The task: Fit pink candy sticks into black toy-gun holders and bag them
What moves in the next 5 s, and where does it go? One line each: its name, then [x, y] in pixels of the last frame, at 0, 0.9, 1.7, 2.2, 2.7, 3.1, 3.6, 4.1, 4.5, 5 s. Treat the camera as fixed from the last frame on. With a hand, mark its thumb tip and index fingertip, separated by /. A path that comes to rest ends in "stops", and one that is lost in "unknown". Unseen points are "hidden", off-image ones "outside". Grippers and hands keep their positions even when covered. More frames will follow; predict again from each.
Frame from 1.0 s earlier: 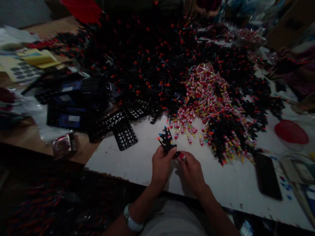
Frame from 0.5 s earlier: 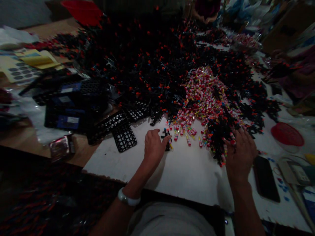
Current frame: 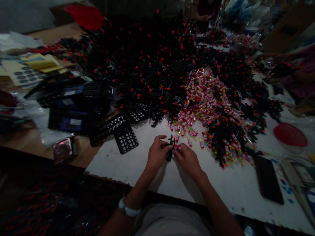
black toy gun: hidden hidden hidden hidden hidden hidden [164, 132] [163, 138] [168, 139] [169, 146]
pink candy stick: [178, 148] [189, 157] [188, 163] [187, 155] [187, 169] hidden hidden hidden hidden hidden
pink candy stick: hidden hidden hidden hidden hidden hidden [175, 148] [180, 153] [184, 152] [186, 153]
left hand: [172, 145]/[168, 139] [176, 150]/[175, 147] [179, 156]/[179, 152] [178, 150]/[177, 148] [180, 153]/[178, 152] [166, 129]/[161, 120] [168, 139]/[164, 133] [165, 145]/[159, 136] [170, 145]/[167, 139] [177, 150]/[174, 148]
right hand: [174, 152]/[177, 152] [186, 159]/[184, 157] [186, 167]/[179, 170] [187, 159]/[187, 156] [182, 165]/[182, 164] [231, 143]/[238, 135] [179, 147]/[176, 143] [185, 153]/[181, 149] [182, 154]/[179, 150] [184, 156]/[181, 152]

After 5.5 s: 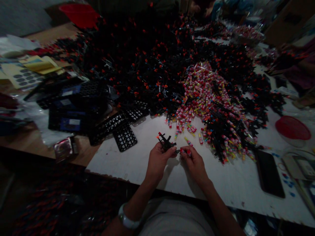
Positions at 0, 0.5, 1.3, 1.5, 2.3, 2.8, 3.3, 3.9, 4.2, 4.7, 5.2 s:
black toy gun: [167, 144] [168, 145] [178, 144] hidden hidden hidden hidden hidden hidden hidden hidden
black toy gun: hidden hidden hidden hidden hidden [157, 131] [157, 131] [157, 131] [157, 131] [162, 134] [164, 143]
pink candy stick: [184, 151] [184, 154] [191, 155] hidden hidden hidden hidden hidden hidden hidden hidden
pink candy stick: hidden hidden hidden [186, 142] [188, 142] [179, 151] [181, 152] [178, 155] [180, 157] hidden hidden
left hand: [177, 147]/[172, 145] [178, 146]/[173, 144] [185, 146]/[182, 142] [176, 118]/[174, 109] [159, 129]/[163, 124] [173, 147]/[172, 144] [174, 148]/[173, 148] [173, 148]/[171, 148] [176, 149]/[174, 148] [162, 133]/[162, 125] [166, 143]/[167, 142]
right hand: [183, 153]/[181, 150] [184, 156]/[181, 151] [189, 154]/[188, 153] [224, 138]/[228, 128] [192, 141]/[190, 141] [175, 153]/[175, 152] [181, 155]/[177, 151] [179, 158]/[176, 150] [177, 158]/[180, 147] [219, 134]/[222, 126] [190, 147]/[187, 145]

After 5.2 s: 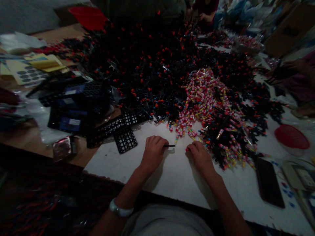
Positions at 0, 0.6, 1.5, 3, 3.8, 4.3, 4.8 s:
black toy gun: [166, 146] [163, 153] [163, 153] [163, 156] [166, 150] hidden hidden
pink candy stick: [188, 149] [182, 154] [181, 158] [180, 161] [179, 159] hidden hidden
clump of black toy guns: hidden hidden hidden hidden hidden [166, 110] [161, 124]
handful of pink candy sticks: hidden hidden hidden hidden hidden [185, 127] [179, 138]
left hand: [168, 146]/[169, 145] [173, 153]/[173, 151] [174, 153]/[173, 154] [177, 158]/[175, 157] [179, 151]/[177, 154] [178, 125]/[175, 114] [168, 142]/[172, 135]
right hand: [191, 151]/[188, 149] [179, 156]/[180, 153] [180, 161]/[177, 153] [176, 165]/[177, 158] [177, 160]/[175, 159] [201, 137]/[193, 126] [189, 142]/[184, 129]

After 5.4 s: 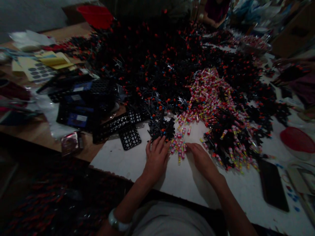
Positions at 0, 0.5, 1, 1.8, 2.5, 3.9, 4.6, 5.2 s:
black toy gun: hidden hidden hidden hidden hidden hidden [175, 149] [167, 154]
handful of pink candy sticks: [179, 145] [178, 149] [178, 148] [180, 151] [185, 148] [187, 149] [197, 146] [193, 161]
left hand: [167, 152]/[171, 143] [169, 157]/[169, 152] [177, 164]/[172, 158] [174, 159]/[172, 161] [173, 156]/[175, 150] [172, 134]/[167, 130] [166, 153]/[171, 153] [178, 155]/[177, 157]
right hand: [194, 151]/[184, 143] [189, 151]/[183, 144] [197, 152]/[191, 148] [188, 157]/[182, 152] [183, 151]/[187, 156] [184, 150]/[183, 148] [187, 147]/[187, 149] [184, 160]/[186, 157]

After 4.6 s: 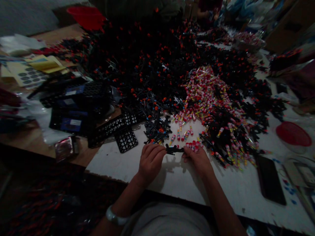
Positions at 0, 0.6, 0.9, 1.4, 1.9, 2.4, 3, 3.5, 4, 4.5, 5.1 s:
black toy gun: [172, 150] [164, 155] [165, 154] [166, 156] [171, 150] [182, 141] hidden hidden hidden hidden hidden
black toy gun: hidden hidden hidden hidden hidden hidden [176, 135] [170, 154] [166, 151] stops
handful of pink candy sticks: [194, 146] [191, 160] [191, 161] [188, 164] [191, 164] [200, 161] [195, 144] [186, 166] [192, 160] [194, 160] [188, 167]
left hand: [163, 154]/[168, 154] [176, 155]/[175, 157] [176, 156]/[175, 156] [177, 160]/[176, 160] [182, 152]/[181, 152] [184, 145]/[184, 145] [177, 136]/[177, 136] [177, 150]/[179, 157] [179, 152]/[178, 152] stops
right hand: [185, 147]/[185, 149] [181, 160]/[183, 157] [182, 161]/[183, 159] [181, 166]/[183, 166] [187, 161]/[186, 156] [195, 156]/[197, 152] [186, 143]/[187, 137] [181, 163]/[177, 155] [184, 159]/[184, 158] [186, 158]/[185, 157] [184, 166]/[180, 161]

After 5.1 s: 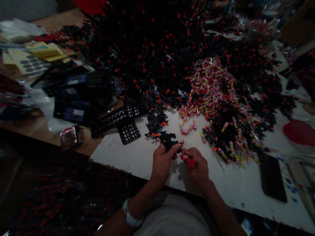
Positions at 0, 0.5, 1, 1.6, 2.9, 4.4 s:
black toy gun: hidden hidden [165, 114] [174, 138] [170, 141] hidden
handful of pink candy sticks: [190, 161] [229, 148] [196, 149] [200, 155] [191, 166] [190, 154]
left hand: [180, 145]/[179, 147] [163, 131]/[163, 126] [165, 118]/[162, 118] [182, 141]/[180, 140] [180, 144]/[176, 141] [178, 142]/[180, 145]
right hand: [186, 160]/[182, 155] [220, 140]/[221, 135] [187, 144]/[187, 141] [190, 149]/[189, 145] [184, 159]/[183, 152] [183, 154]/[182, 147]

